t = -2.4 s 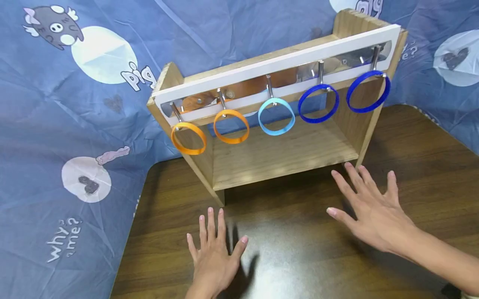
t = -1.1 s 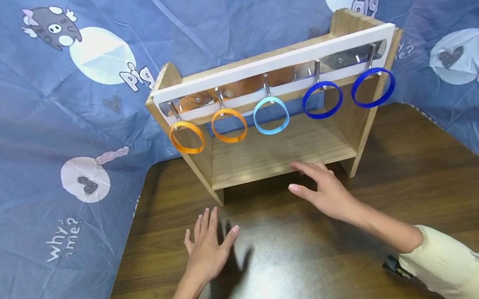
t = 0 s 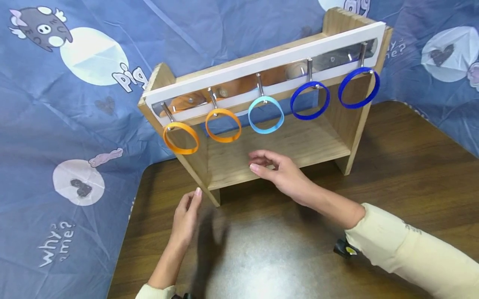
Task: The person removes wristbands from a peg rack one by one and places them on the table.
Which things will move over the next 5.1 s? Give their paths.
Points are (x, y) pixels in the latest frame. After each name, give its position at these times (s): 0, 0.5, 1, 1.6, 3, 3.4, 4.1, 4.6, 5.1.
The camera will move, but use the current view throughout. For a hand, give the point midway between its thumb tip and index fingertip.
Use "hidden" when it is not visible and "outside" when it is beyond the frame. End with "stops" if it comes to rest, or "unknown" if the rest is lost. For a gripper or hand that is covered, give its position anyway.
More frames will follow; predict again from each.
orange wristband: (181, 139) (181, 139) (181, 139) (179, 139) (204, 180) (232, 206) (257, 224) stops
left hand: (201, 188) (193, 177) stops
right hand: (247, 161) (237, 160) (227, 158) (197, 150) (214, 175) (234, 198) (258, 216) (253, 205) (239, 167)

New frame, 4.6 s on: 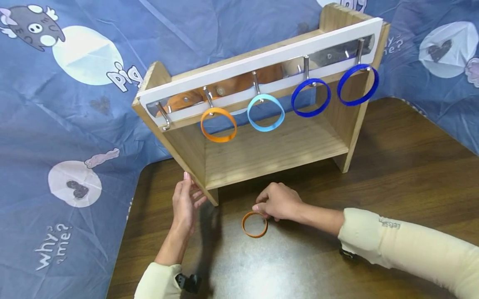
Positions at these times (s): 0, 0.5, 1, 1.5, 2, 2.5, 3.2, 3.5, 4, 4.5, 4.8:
orange wristband: (219, 125) (219, 125) (219, 125) (219, 126) (212, 130) (218, 147) (233, 177) (240, 184) (254, 198) (274, 209) (277, 210)
right hand: (251, 204) (236, 167) (230, 139) (228, 135) (224, 135) (229, 145) (243, 169) (249, 176) (259, 190) (276, 202) (280, 205)

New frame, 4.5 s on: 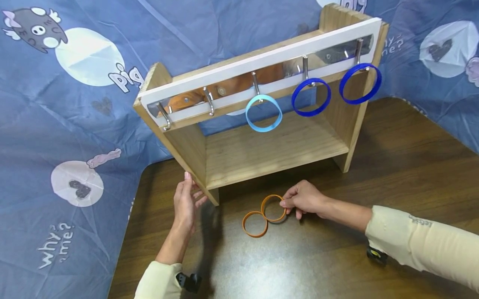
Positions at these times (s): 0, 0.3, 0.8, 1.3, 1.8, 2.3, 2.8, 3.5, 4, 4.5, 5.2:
light blue wristband: (263, 114) (263, 114) (263, 114) (263, 114) (263, 114) (265, 114) (262, 115) (271, 154) (287, 179) (299, 195) (304, 199)
right hand: (277, 202) (281, 205) (280, 195) (274, 162) (273, 141) (267, 124) (268, 122) (277, 153) (291, 176) (301, 188) (306, 192)

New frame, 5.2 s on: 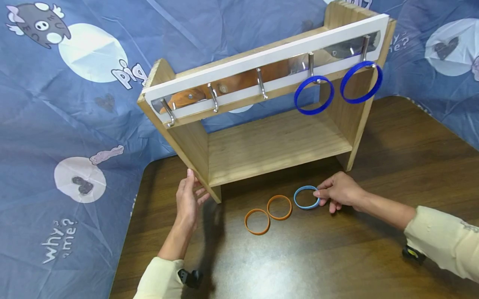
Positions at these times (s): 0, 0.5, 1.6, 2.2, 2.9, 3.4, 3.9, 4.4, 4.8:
dark blue wristband: (314, 96) (314, 96) (314, 96) (316, 96) (319, 100) (315, 131) (315, 166) (324, 188) (334, 192)
right hand: (309, 190) (309, 181) (313, 115) (317, 107) (324, 105) (323, 129) (320, 157) (326, 179) (334, 185)

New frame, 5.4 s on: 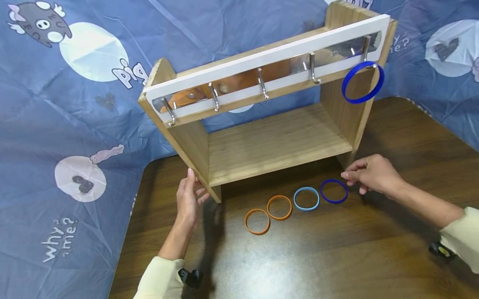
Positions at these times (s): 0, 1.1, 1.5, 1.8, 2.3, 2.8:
dark blue wristband: (363, 82) (366, 82) (376, 74) (372, 86) (357, 143) (357, 173)
right hand: (336, 174) (365, 97) (377, 87) (377, 96) (365, 138) (358, 166)

